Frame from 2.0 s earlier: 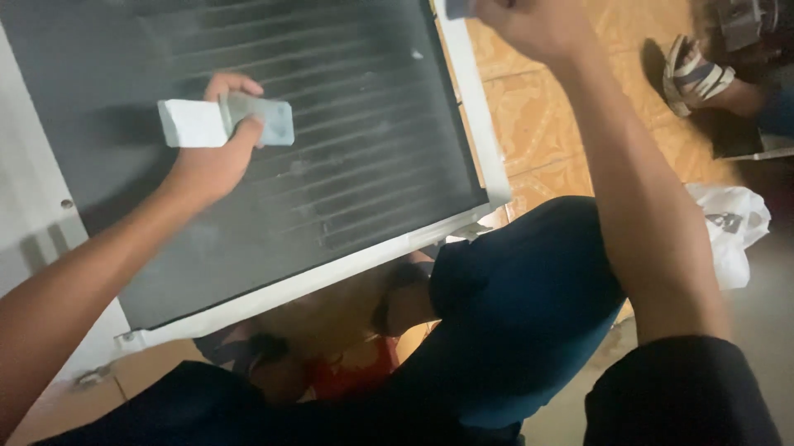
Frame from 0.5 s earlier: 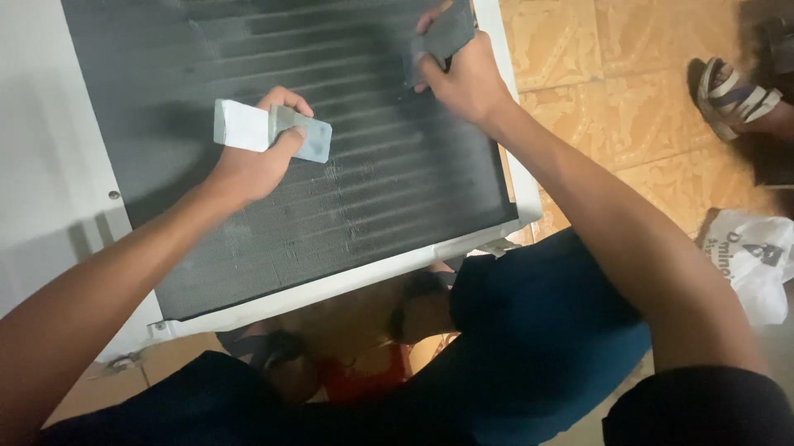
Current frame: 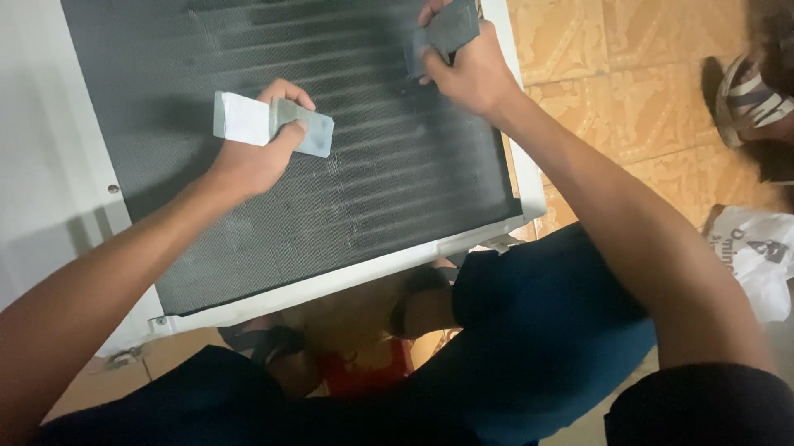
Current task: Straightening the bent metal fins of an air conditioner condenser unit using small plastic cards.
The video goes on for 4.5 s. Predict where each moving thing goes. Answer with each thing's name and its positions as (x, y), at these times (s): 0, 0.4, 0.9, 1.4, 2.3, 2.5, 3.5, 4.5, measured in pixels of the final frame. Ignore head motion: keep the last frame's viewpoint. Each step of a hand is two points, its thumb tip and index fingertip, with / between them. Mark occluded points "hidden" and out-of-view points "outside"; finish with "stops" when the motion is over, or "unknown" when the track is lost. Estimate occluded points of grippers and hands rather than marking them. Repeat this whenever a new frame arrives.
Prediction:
plain gray card: (442, 37) (444, 34) (442, 35) (451, 20) (443, 31) stops
right hand: (434, 52)/(421, 23) (431, 46)/(424, 22) (433, 49)/(422, 22) (443, 32)/(443, 4) (433, 50)/(423, 18) (433, 46)/(426, 16) (432, 51)/(421, 22) (431, 52)/(421, 20)

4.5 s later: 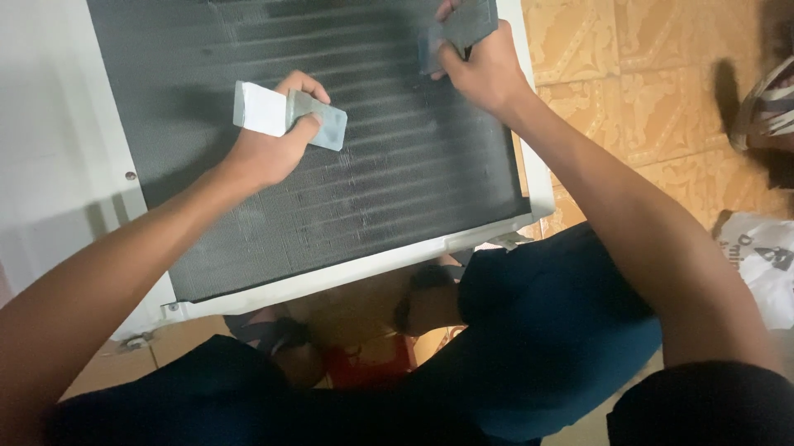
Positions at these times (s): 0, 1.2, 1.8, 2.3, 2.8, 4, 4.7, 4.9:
bent gray card with white label: (290, 115) (288, 114) (251, 98) stops
plain gray card: (458, 30) (430, 56) (364, 117) (346, 135) (367, 97) (355, 134) (368, 96) (361, 117)
left hand: (310, 121)/(322, 102) (306, 123)/(322, 103) (274, 105)/(286, 89) stops
right hand: (446, 48)/(438, 15) (406, 81)/(417, 42) (345, 158)/(355, 118) (341, 154)/(336, 127) (350, 129)/(354, 100) (343, 169)/(340, 126) (352, 129)/(351, 99) (349, 145)/(349, 119)

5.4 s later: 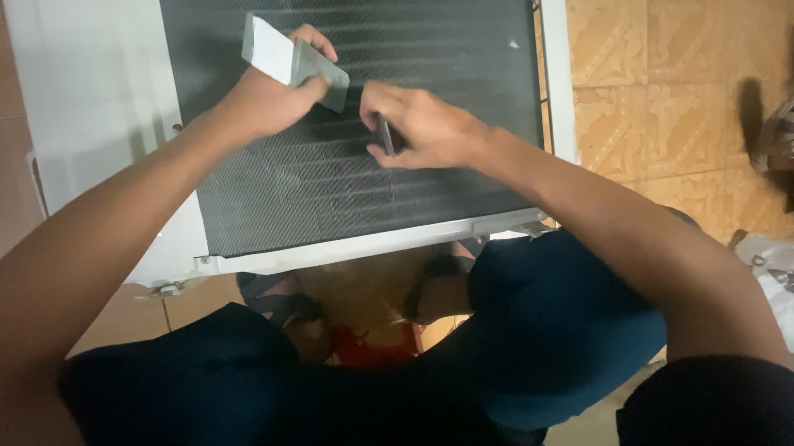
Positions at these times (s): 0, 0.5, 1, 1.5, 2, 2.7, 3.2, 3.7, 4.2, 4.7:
bent gray card with white label: (295, 63) outside outside (296, 61) outside outside outside outside outside outside
plain gray card: (386, 135) (422, 111) (435, 129) (430, 124) (427, 117) (402, 9) outside outside outside outside
left hand: (316, 84)/(327, 57) outside outside (255, 36)/outside outside outside outside outside outside outside
right hand: (375, 147)/(373, 122) (443, 111)/(433, 79) (447, 132)/(434, 96) (454, 135)/(436, 87) (447, 128)/(435, 69) (424, 45)/(436, 19) outside outside outside outside

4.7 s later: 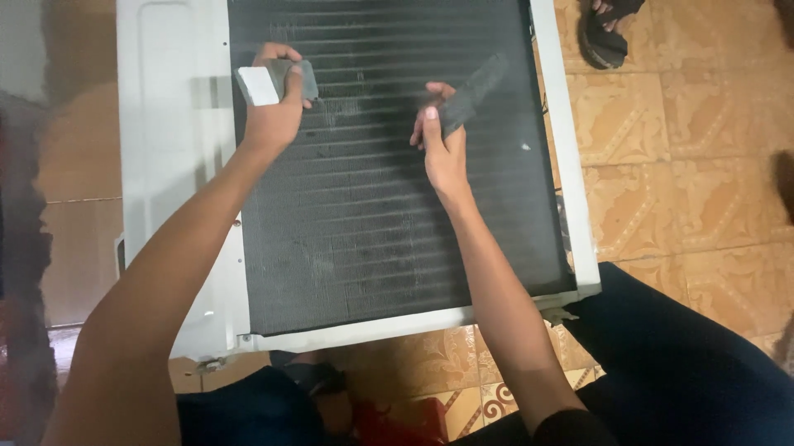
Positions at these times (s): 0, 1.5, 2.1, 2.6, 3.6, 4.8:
bent gray card with white label: (278, 83) (303, 119) (243, 51) (289, 88) (289, 96) (293, 99)
plain gray card: (470, 97) (381, 121) (433, 113) (440, 99) (435, 110) (424, 112)
left hand: (296, 73)/(296, 59) (326, 88)/(337, 56) (272, 43)/(301, 46) (316, 97)/(322, 100) (308, 86)/(319, 115) (315, 95)/(323, 121)
right hand: (431, 109)/(433, 83) (397, 155)/(404, 124) (429, 123)/(402, 123) (430, 116)/(423, 81) (448, 114)/(437, 92) (404, 130)/(430, 98)

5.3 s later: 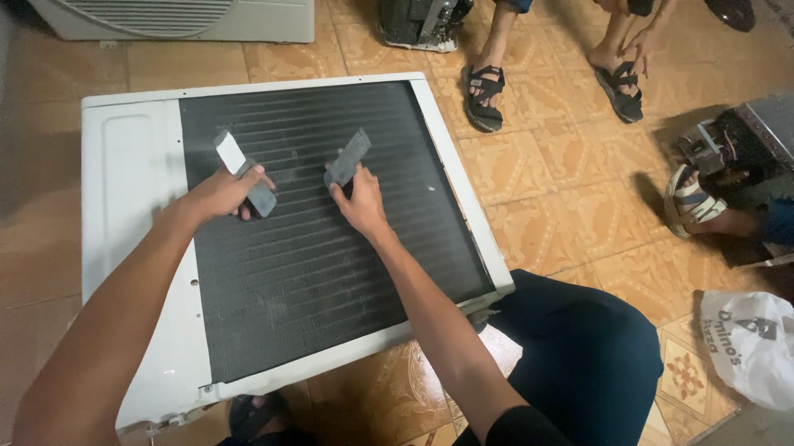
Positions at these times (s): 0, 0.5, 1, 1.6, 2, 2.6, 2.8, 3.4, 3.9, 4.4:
bent gray card with white label: (246, 172) (243, 173) (237, 168) (236, 168) (235, 165) (223, 150) (226, 150) (231, 154) (241, 151) (251, 161)
left hand: (264, 167)/(270, 186) (269, 178)/(266, 184) (263, 170)/(262, 167) (263, 182)/(257, 165) (256, 180)/(257, 160) (245, 163)/(242, 144) (248, 161)/(244, 143) (252, 156)/(246, 141) (255, 160)/(248, 147) (256, 169)/(256, 171)
right hand: (328, 182)/(341, 150) (337, 182)/(340, 186) (332, 177)/(337, 185) (333, 180)/(338, 172) (335, 176)/(344, 159) (335, 177)/(346, 158) (332, 175)/(346, 156) (331, 174)/(341, 154) stops

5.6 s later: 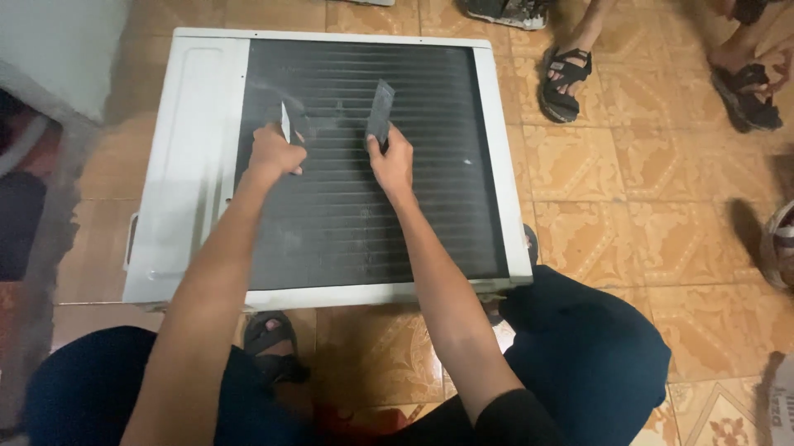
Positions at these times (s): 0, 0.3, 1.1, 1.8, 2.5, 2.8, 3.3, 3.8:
bent gray card with white label: (288, 125) (302, 143) (298, 201) (327, 229) (316, 231) stops
plain gray card: (380, 114) (382, 120) (389, 205) (416, 204) (403, 213) stops
left hand: (293, 155)/(298, 144) (300, 164)/(300, 156) (297, 215)/(297, 213) (351, 222)/(349, 204) (340, 225)/(335, 210) stops
right hand: (371, 135)/(379, 123) (375, 144)/(380, 135) (373, 227)/(380, 220) (389, 207)/(411, 192) (380, 231)/(391, 204) (378, 231)/(388, 207) (378, 228)/(385, 206) (378, 229)/(381, 212)

